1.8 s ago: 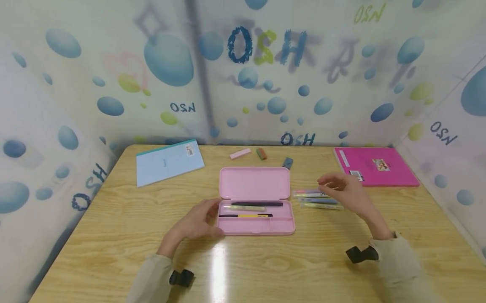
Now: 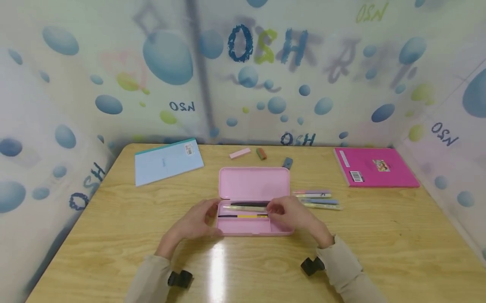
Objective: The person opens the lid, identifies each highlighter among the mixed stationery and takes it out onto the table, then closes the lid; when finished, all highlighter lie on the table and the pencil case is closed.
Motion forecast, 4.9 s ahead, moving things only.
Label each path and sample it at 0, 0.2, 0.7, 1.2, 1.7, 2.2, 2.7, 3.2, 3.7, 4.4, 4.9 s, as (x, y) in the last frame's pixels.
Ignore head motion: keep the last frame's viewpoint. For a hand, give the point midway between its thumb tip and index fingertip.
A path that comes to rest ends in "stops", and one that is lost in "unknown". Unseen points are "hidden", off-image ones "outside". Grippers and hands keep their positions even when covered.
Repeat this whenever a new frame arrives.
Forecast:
yellow and black pen: (245, 216) (245, 216) (245, 216) (246, 217) (247, 216) (249, 213) (266, 202) (289, 194) (313, 195) (320, 206) (321, 211)
right hand: (265, 215) (265, 216) (265, 216) (264, 216) (264, 218) (265, 211) (283, 196) (307, 188) (335, 190) (340, 201) (340, 211)

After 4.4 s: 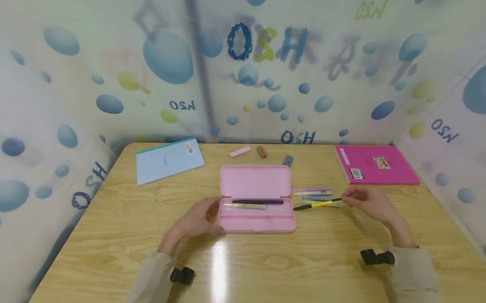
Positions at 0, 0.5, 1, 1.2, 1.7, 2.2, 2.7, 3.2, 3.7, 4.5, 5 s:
right hand: (340, 198) (341, 208) (339, 209) (340, 208) (339, 187) (302, 178) (268, 192) (259, 204) (255, 210) (258, 214) (259, 214)

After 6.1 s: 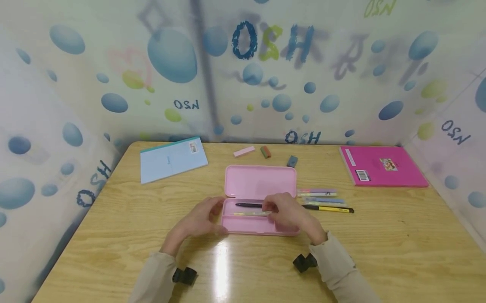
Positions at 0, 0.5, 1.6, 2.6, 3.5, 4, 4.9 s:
pale yellow highlighter: (251, 214) (257, 202) (312, 194) (328, 211) stops
right hand: (263, 214) (270, 200) (326, 190) (344, 209) (341, 214) (337, 206) (289, 189)

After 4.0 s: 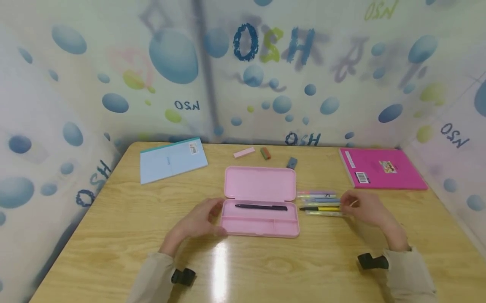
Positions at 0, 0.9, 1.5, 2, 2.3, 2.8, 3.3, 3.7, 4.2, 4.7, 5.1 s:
black pen: (261, 207) (261, 207) (261, 207) (261, 207) (261, 208) (262, 209) (264, 208) (267, 207) (269, 204) (288, 197) (312, 195)
right hand: (336, 208) (289, 190) (275, 207) (271, 209) (271, 210) (277, 214) (280, 211) (283, 205) (286, 199) (305, 189) (333, 189)

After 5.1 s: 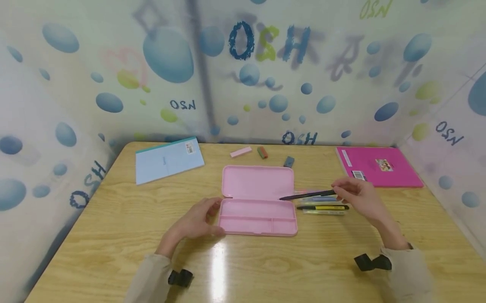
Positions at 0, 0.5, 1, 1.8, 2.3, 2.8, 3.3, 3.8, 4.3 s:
black pen: (308, 194) (331, 210) (330, 215) stops
left hand: (220, 216) (220, 216) (220, 216) (220, 216) (220, 216) (219, 216) (219, 216) (219, 214) (218, 198)
right hand: (330, 187) (355, 200) (349, 207) (348, 210) (324, 181) (293, 179) (288, 176) (293, 185) (287, 210)

